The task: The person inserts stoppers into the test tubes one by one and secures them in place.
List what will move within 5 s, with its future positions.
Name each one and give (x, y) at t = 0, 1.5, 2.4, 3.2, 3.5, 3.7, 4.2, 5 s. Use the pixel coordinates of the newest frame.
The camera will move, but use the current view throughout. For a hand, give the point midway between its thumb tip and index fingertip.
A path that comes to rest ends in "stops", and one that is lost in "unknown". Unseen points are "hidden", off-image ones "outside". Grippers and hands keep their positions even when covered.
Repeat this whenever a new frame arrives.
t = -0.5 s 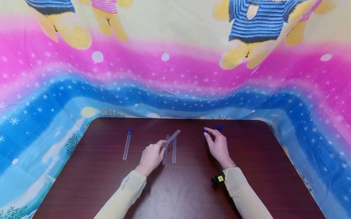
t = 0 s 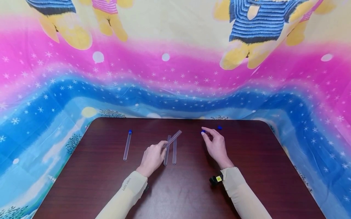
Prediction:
clear test tube: (171, 141) (177, 141) (179, 141) (179, 141) (179, 142) (179, 142) stops
blue stopper: (203, 131) (198, 130) (194, 130) (191, 132) (190, 132) (190, 132) (193, 132) (193, 131)
left hand: (168, 146) (174, 147) (175, 148) (176, 147) (176, 147) (176, 147) (179, 147) (180, 147)
right hand: (204, 130) (198, 129) (195, 129) (192, 130) (191, 130) stops

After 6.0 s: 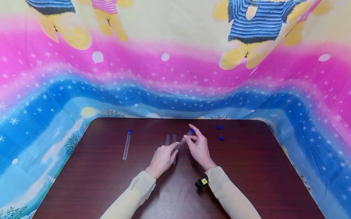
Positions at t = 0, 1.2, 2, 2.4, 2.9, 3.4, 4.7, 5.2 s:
clear test tube: (182, 142) (182, 142) (180, 141) (180, 140) (177, 139) (174, 138) (166, 137) (164, 137)
blue stopper: (192, 131) (193, 131) (190, 129) (189, 128) (186, 127) (181, 126) (171, 124) (170, 125)
left hand: (180, 148) (180, 147) (179, 147) (178, 146) (175, 145) (173, 145) (166, 145) (164, 145)
right hand: (188, 130) (188, 130) (188, 129) (190, 130) (192, 130) (196, 130) (208, 129) (212, 130)

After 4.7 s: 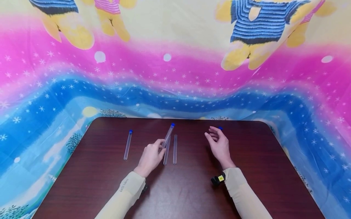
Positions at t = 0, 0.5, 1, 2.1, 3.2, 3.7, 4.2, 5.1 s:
clear test tube: (167, 137) (165, 138) (162, 137) (154, 137) (143, 141) (140, 143) (138, 145) (136, 145)
blue stopper: (173, 125) (171, 125) (167, 125) (157, 124) (144, 129) (141, 131) (139, 132) (138, 133)
left hand: (167, 145) (165, 145) (162, 145) (155, 144) (144, 148) (142, 149) (140, 150) (137, 152)
right hand: (210, 130) (213, 130) (216, 131) (223, 132) (225, 133) (225, 133) (225, 136) (226, 137)

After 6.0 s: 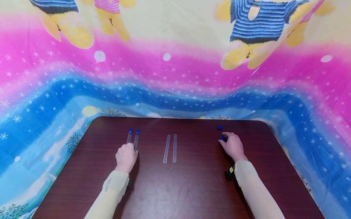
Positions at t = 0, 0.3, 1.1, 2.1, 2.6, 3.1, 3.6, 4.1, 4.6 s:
blue stopper: (222, 138) (222, 138) (223, 138) (222, 137) (221, 137) (219, 137) (216, 137) stops
left hand: (136, 152) (136, 151) (139, 147) (146, 144) (153, 146) (159, 147) (163, 149) (166, 151) (168, 151)
right hand: (224, 137) (224, 137) (224, 138) (223, 137) (222, 137) (220, 137) (217, 137) (216, 136) unknown

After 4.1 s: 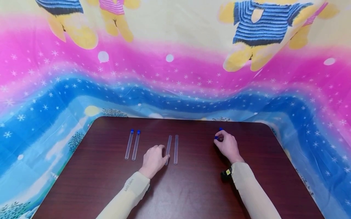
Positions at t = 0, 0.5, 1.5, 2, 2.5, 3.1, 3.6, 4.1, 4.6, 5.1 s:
clear test tube: (168, 150) (168, 150) (168, 146) (168, 144) (169, 141) (170, 140) (173, 140) (174, 140) stops
blue stopper: (216, 137) (216, 138) (216, 139) (216, 139) (216, 138) (216, 137) (216, 136) (214, 134) (212, 132) (210, 131)
left hand: (168, 151) (169, 151) (168, 151) (167, 150) (167, 147) (169, 146) (171, 146) stops

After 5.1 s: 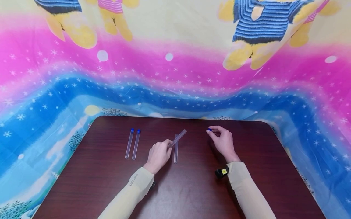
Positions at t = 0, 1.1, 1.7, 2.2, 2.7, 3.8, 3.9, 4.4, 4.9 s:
blue stopper: (210, 130) (201, 127) (196, 127) (193, 128) stops
right hand: (210, 129) (201, 127) (197, 127) (194, 128) (192, 128) (190, 128) (189, 128) stops

